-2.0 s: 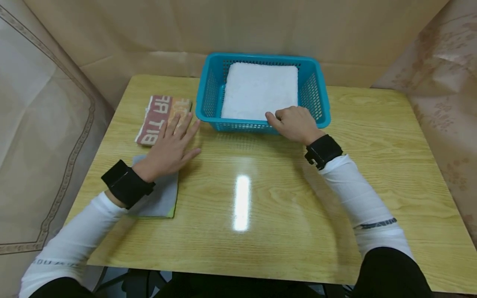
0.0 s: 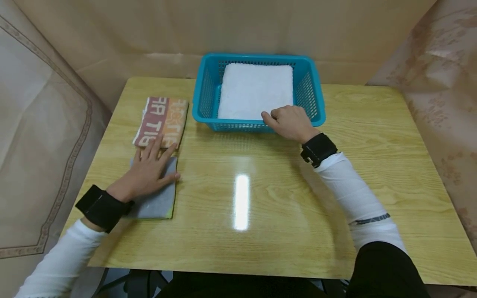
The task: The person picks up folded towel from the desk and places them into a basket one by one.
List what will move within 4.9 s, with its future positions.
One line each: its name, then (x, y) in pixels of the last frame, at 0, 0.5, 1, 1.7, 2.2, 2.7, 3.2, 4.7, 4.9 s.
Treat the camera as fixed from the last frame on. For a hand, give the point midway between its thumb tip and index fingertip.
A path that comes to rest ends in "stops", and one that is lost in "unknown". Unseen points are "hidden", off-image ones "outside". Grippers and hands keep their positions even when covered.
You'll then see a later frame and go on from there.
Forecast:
folded gray towel with green edge: (152, 189) (152, 189) (150, 188) (152, 188) (153, 187) (154, 187) (156, 186) (164, 186) (167, 186)
left hand: (177, 158) (172, 163) (168, 167) (165, 181) (165, 181) (167, 179) (169, 178) (176, 178) (178, 178)
right hand: (273, 121) (273, 122) (274, 122) (274, 122) (274, 121) (274, 121) (272, 124) (264, 149) (262, 151)

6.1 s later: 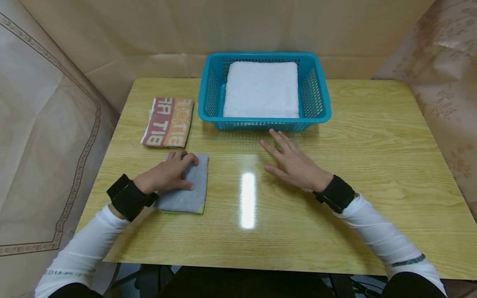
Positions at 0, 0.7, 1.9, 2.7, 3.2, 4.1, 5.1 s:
folded gray towel with green edge: (183, 183) (189, 182) (199, 181) (206, 180) (211, 180) (216, 179) (223, 182)
left hand: (196, 175) (202, 175) (211, 174) (219, 173) (224, 173) (229, 172) (236, 175)

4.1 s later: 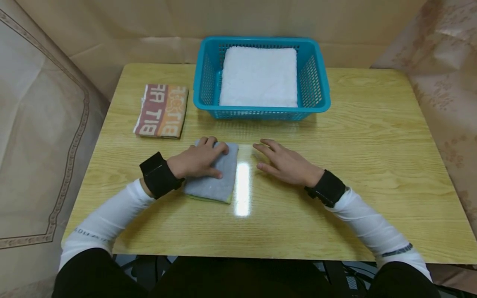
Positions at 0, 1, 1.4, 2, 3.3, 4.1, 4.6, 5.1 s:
folded gray towel with green edge: (212, 171) (220, 174) (222, 174) (226, 175) (227, 174) (234, 173) stops
left hand: (226, 164) (233, 167) (236, 167) (241, 167) (227, 156) (233, 156) stops
right hand: (256, 155) (257, 158) (255, 158) (254, 160) (256, 162) (255, 165) stops

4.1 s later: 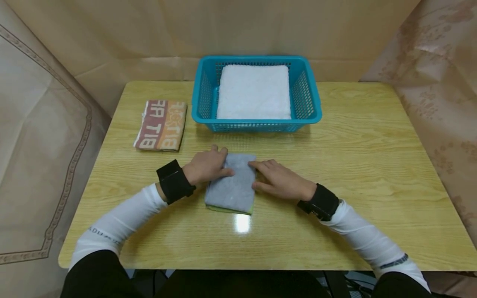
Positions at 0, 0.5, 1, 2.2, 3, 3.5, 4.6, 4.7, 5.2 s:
left hand: (230, 166) (231, 164) (231, 165) (233, 162) (233, 166) (235, 166) (233, 171) (233, 171) (236, 157)

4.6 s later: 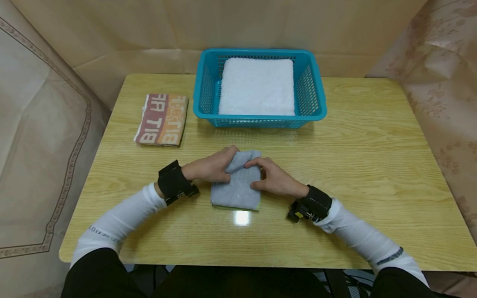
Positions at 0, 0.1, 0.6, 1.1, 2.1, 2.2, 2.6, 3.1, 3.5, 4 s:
left hand: (235, 168) (235, 168) (238, 154) (235, 152) (239, 166) (239, 166) (238, 168) (236, 169) (236, 168) (236, 165)

